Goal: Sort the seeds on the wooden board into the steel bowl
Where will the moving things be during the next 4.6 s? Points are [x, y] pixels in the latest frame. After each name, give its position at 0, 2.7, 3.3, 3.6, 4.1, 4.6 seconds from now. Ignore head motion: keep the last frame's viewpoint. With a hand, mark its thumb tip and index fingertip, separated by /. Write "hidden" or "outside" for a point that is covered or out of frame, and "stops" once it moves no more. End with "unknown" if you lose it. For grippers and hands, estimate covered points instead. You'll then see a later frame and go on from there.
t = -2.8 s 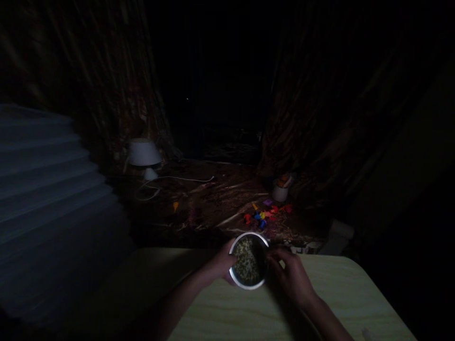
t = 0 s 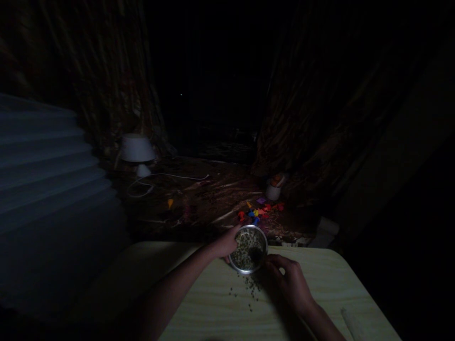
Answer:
small steel bowl of seeds: [248, 249] [222, 264] [227, 292] [224, 292] [234, 268] [248, 252]
small spoon: [262, 257] [308, 304] [322, 329] [306, 309] [283, 279] [266, 245]
left hand: [235, 245]/[245, 225] [207, 269]/[210, 246] [205, 306]/[212, 269] [203, 306]/[209, 270] [219, 274]/[220, 250] [238, 251]/[243, 234]
right hand: [269, 265]/[262, 261] [326, 317]/[319, 303] outside/[334, 331] unknown

